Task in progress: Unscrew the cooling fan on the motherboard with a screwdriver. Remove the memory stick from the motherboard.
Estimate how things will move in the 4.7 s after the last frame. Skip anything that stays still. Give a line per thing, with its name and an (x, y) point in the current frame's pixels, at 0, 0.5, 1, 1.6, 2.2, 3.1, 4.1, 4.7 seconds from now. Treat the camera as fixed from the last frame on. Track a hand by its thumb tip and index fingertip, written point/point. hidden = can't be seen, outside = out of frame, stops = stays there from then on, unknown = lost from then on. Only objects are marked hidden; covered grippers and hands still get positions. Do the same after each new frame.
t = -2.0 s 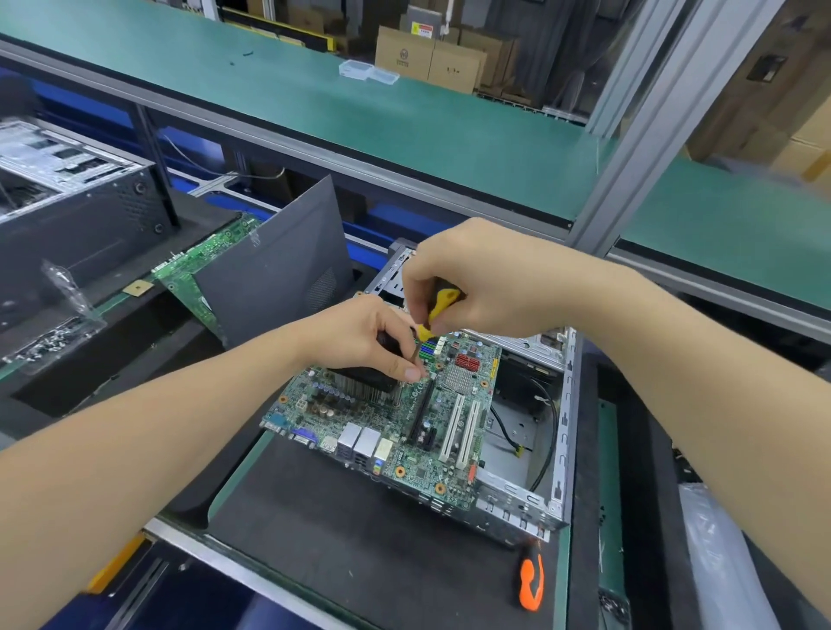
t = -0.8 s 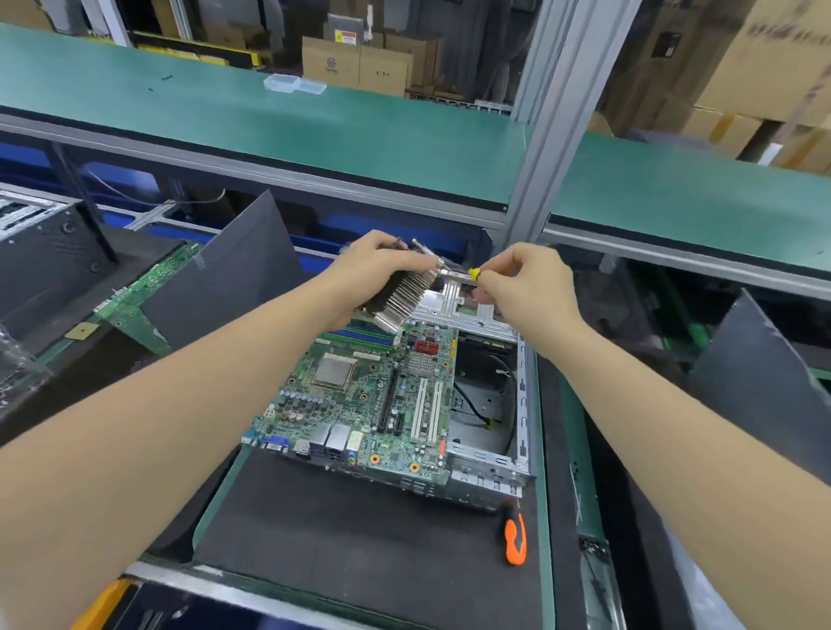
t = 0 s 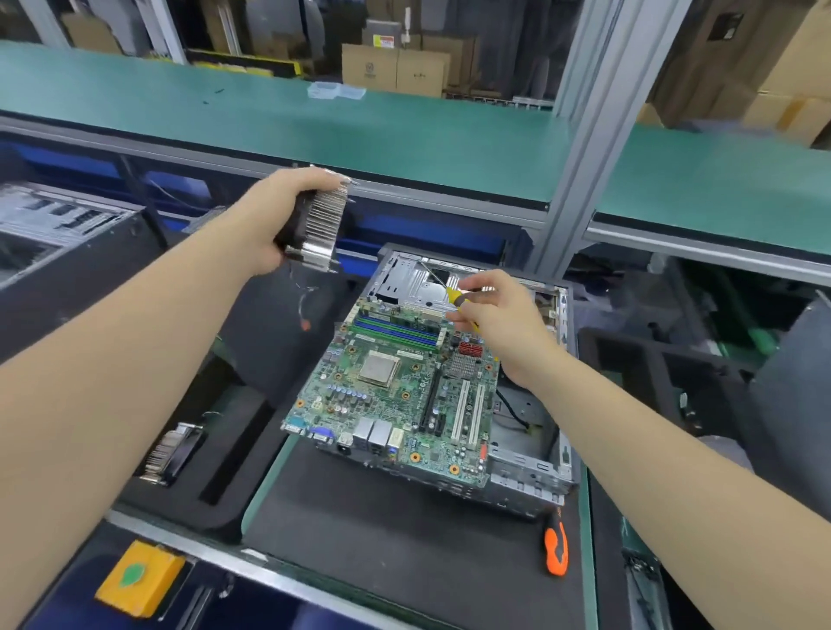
cooling fan with finned heatsink: (316, 223) (535, 283) (632, 360) (658, 381) (678, 393) (623, 406) (624, 419) (624, 419)
yellow-handled screwdriver: (457, 297) (587, 330) (599, 492) (603, 490) hidden hidden (610, 482) hidden
left hand: (342, 187)/(345, 198) (553, 251)/(551, 264) (648, 322)/(644, 347) (675, 346)/(674, 367) (700, 361)/(642, 366) (620, 409)/(619, 390) (595, 308)/(618, 294) (346, 294)/(361, 287)
right hand: (469, 308)/(463, 290) (590, 339)/(592, 324) (570, 494)/(581, 474) (573, 483)/(574, 471) (702, 405)/(671, 347) (619, 430)/(618, 381) (610, 308)/(600, 299) (435, 313)/(434, 325)

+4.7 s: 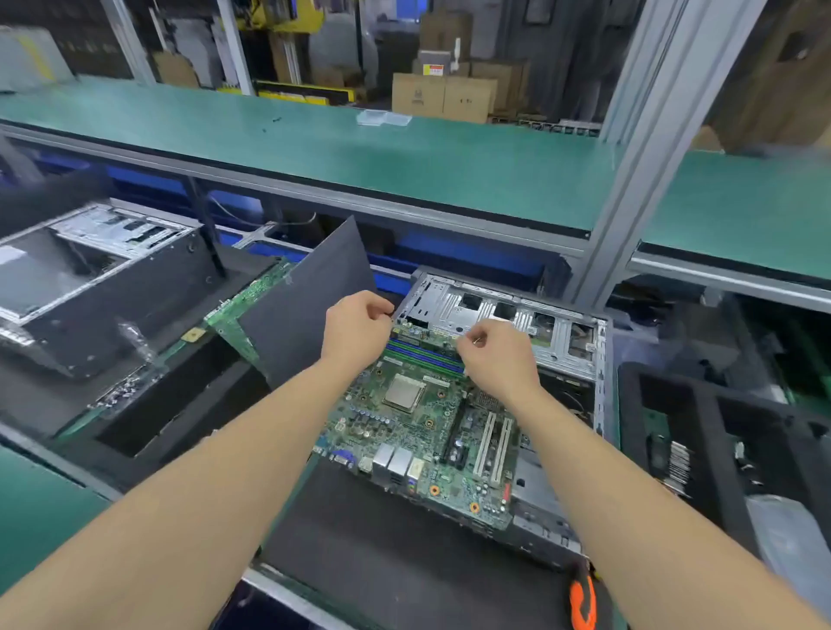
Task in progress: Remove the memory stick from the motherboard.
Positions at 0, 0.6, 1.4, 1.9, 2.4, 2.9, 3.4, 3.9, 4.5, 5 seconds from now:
green memory stick: (427, 346) (427, 346) (427, 346) (427, 346) (427, 346) (427, 346) (428, 345) (433, 327) (507, 321) (678, 387)
left hand: (376, 316)/(392, 309) (384, 320)/(365, 336) (383, 323)/(376, 343) (380, 324)/(373, 339) (376, 324)/(370, 338) (372, 324)/(372, 335) (407, 334)/(425, 333) (409, 320)/(425, 318) (508, 310)/(495, 290) (655, 384)/(675, 365)
right hand: (464, 339)/(462, 351) (479, 342)/(481, 365) (483, 351)/(483, 372) (481, 350)/(482, 369) (482, 350)/(483, 369) (484, 354)/(485, 352) (442, 349)/(444, 343) (456, 335)/(451, 336) (516, 350)/(516, 346) (668, 407)/(667, 402)

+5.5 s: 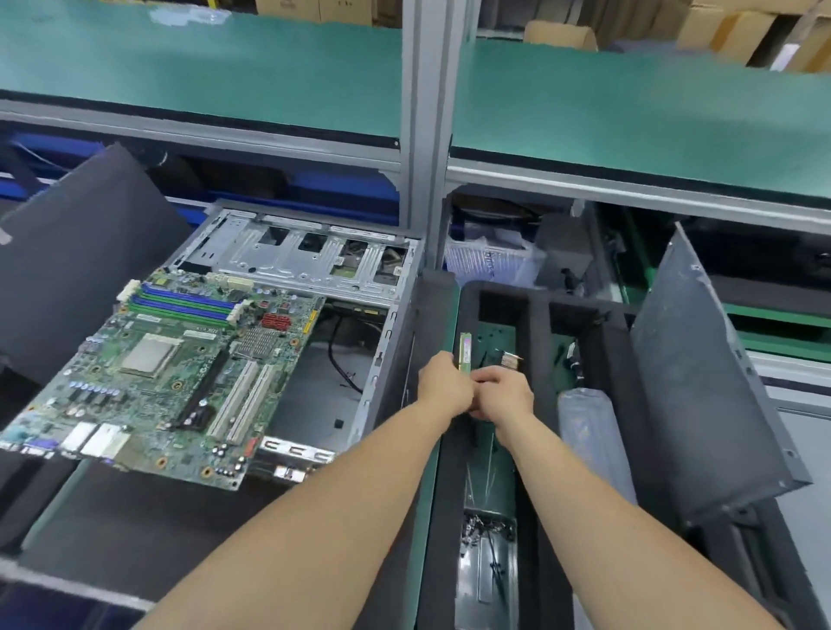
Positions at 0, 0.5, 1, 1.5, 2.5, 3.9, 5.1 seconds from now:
green memory stick: (465, 357) (465, 367) (459, 377) stops
left hand: (459, 385)/(461, 378) (439, 388)/(441, 359) (454, 321)/(465, 293) (231, 277)/(268, 257) (168, 323)/(160, 327) (155, 320)/(154, 328) (154, 348)/(138, 347)
right hand: (473, 391)/(469, 380) (470, 388)/(471, 385) (466, 313)/(466, 316) (292, 262)/(289, 266) (138, 370)/(173, 350) (147, 336)/(168, 360) (172, 302)/(192, 327)

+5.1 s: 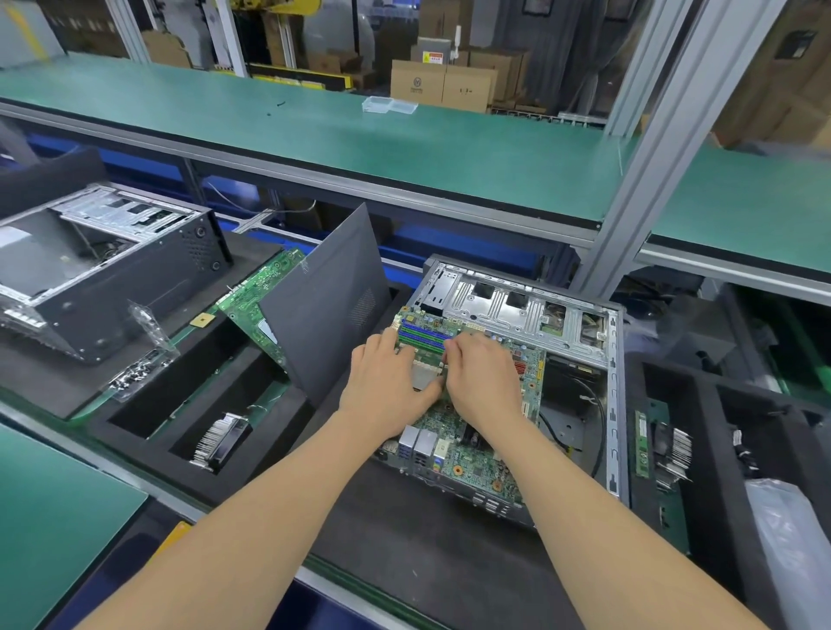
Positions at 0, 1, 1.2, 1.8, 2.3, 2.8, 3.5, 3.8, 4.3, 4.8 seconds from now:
square CPU chip: (423, 375) (423, 375) (423, 375) (423, 375) (423, 375) (423, 375) (423, 375) (447, 368) (489, 335) (637, 384)
left hand: (437, 374)/(405, 370) (436, 373)/(406, 366) (434, 372)/(408, 367) (437, 372)/(413, 365) (415, 350)/(392, 364) (417, 347)/(397, 370) (421, 349)/(403, 374) (427, 346)/(409, 369) (482, 314)/(492, 333) (626, 358)/(612, 380)
right hand: (453, 339)/(453, 361) (457, 340)/(454, 363) (457, 340)/(454, 362) (456, 341)/(454, 362) (447, 350)/(456, 377) (430, 398)/(447, 381) (422, 398)/(452, 377) (411, 389)/(435, 347) (481, 356)/(493, 324) (634, 401)/(636, 368)

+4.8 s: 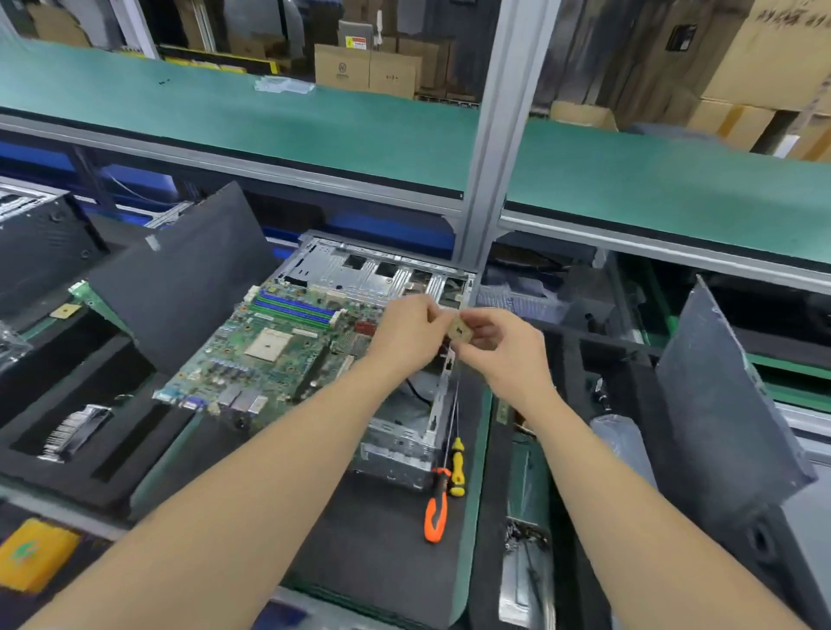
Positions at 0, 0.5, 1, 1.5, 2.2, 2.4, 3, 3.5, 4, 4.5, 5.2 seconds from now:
square CPU chip: (458, 331) (484, 390) (505, 437) stops
left hand: (450, 309)/(439, 330) (511, 402)/(515, 386) (482, 431)/(493, 427) (486, 437)/(495, 429) (509, 384)/(516, 369) (486, 337)/(504, 324) (285, 268)/(296, 256) (279, 295)/(266, 285) (265, 292)/(253, 299) (252, 290)/(241, 296) (251, 295)/(245, 297)
right hand: (458, 347)/(460, 318) (513, 421)/(509, 397) (509, 453)/(503, 427) (504, 450)/(497, 426) (516, 391)/(512, 375) (499, 346)/(496, 332) (344, 279)/(349, 271) (324, 325)/(371, 299) (334, 325)/(375, 314) (339, 320)/(372, 308) (331, 307)/(338, 318)

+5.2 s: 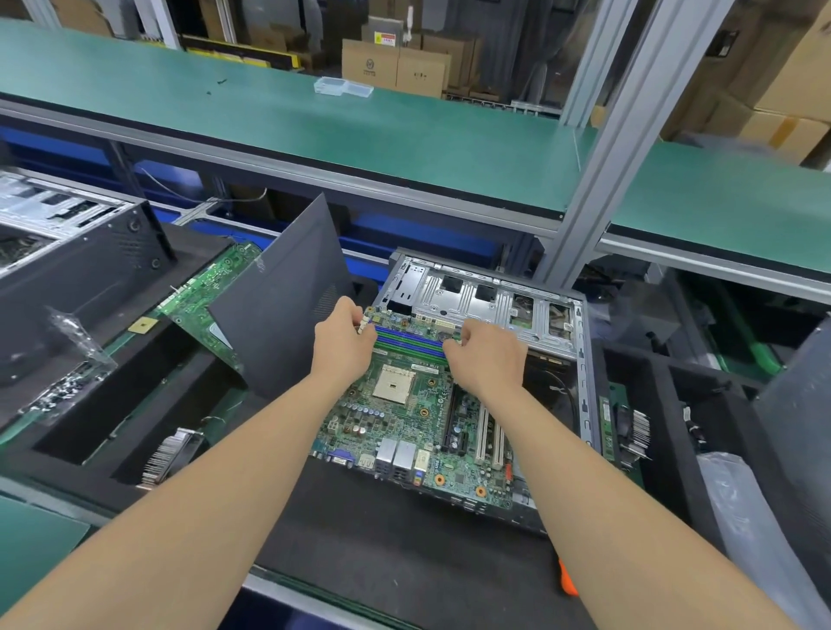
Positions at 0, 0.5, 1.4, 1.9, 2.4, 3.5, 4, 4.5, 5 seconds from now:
cooling fan with finned heatsink: (632, 433) (632, 433) (632, 433) (632, 433) (632, 433) (687, 452) (740, 441) stops
green motherboard: (419, 408) (419, 407) (497, 365) (600, 358) (693, 378) (824, 414) (829, 415) (814, 415) (821, 380)
long item in translucent plastic bag: (760, 543) (760, 543) (760, 543) (760, 543) (760, 543) (760, 543) (760, 543) outside (692, 558)
left hand: (366, 323)/(359, 324) (365, 320)/(357, 325) (440, 285)/(413, 298) (496, 321)/(494, 324) (579, 362)/(574, 356) (686, 424)/(693, 418) (793, 545)/(737, 515) outside/(734, 502) (707, 470)/(694, 459)
right hand: (452, 338)/(463, 351) (482, 346)/(531, 349) (571, 298)/(580, 306) (747, 330)/(695, 333) (743, 372)/(753, 348) (814, 361)/(830, 339) (801, 366)/(822, 345) (792, 367)/(816, 347) (814, 333)/outside

